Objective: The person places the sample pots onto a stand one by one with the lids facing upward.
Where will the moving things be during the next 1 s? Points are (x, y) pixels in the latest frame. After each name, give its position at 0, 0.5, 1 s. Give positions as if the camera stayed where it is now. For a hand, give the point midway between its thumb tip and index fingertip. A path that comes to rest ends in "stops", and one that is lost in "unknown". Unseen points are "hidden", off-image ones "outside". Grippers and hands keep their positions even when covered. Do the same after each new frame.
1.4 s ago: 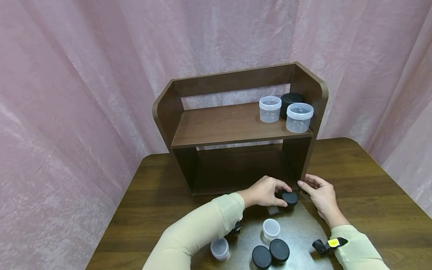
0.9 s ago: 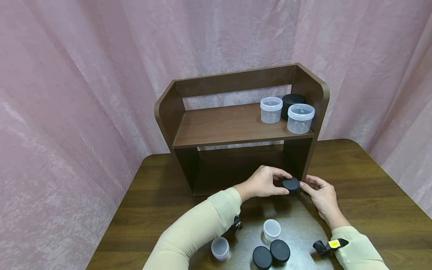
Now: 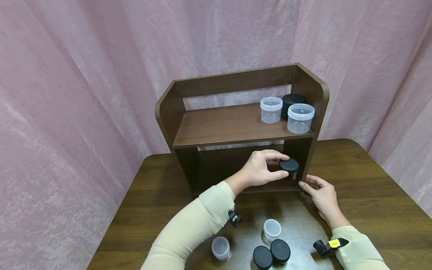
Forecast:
small black lidded pot: (289, 168) (286, 156) (280, 133)
left hand: (285, 166) (283, 154) (277, 132)

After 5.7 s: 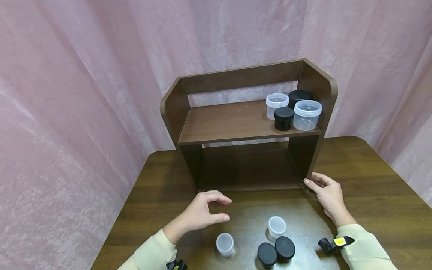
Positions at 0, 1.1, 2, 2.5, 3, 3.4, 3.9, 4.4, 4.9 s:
small clear lidded pot: (225, 244) (225, 243) (227, 242) (229, 226) (232, 205) (233, 191) (242, 165) (247, 132) (253, 112)
left hand: (229, 210) (225, 242) (227, 240) (228, 224) (231, 203) (231, 189) (238, 162) (244, 129) (250, 110)

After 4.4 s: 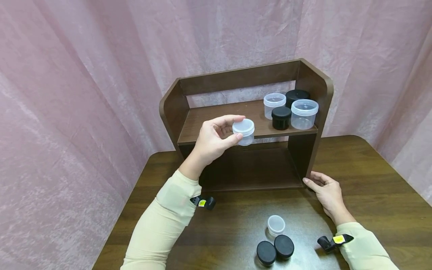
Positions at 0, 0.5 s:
small clear lidded pot: (244, 131) (250, 112)
left hand: (241, 128) (247, 109)

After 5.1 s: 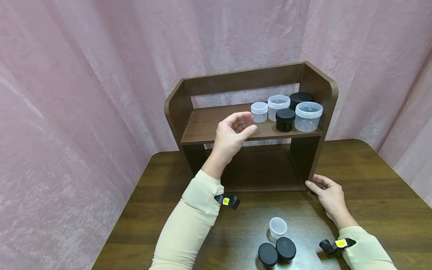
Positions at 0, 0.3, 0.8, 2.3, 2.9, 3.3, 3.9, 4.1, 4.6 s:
small black lidded pot: (268, 255) (268, 255) (268, 255) (268, 253) (268, 254) (268, 253) (267, 250) (267, 248) (258, 226)
left hand: (252, 122) (253, 135) (261, 175) (267, 252) (266, 252) (266, 252) (266, 249) (265, 246) (255, 224)

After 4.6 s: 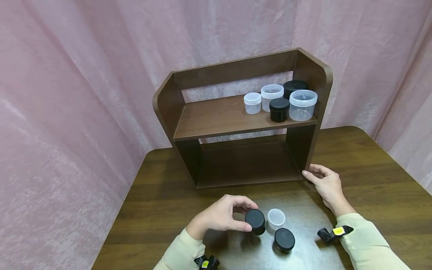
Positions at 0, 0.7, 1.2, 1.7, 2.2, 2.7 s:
small black lidded pot: (255, 221) (249, 173) (252, 145) (257, 117) (259, 113) (260, 111)
left hand: (252, 218) (244, 170) (247, 141) (253, 112) (255, 108) (253, 108)

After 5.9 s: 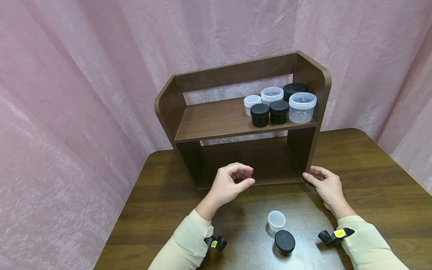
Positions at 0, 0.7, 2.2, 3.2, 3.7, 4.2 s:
small clear lidded pot: (276, 221) (276, 221) (276, 221) (268, 211) (261, 203) (253, 196)
left hand: (251, 177) (264, 207) (273, 218) (265, 208) (257, 201) (249, 194)

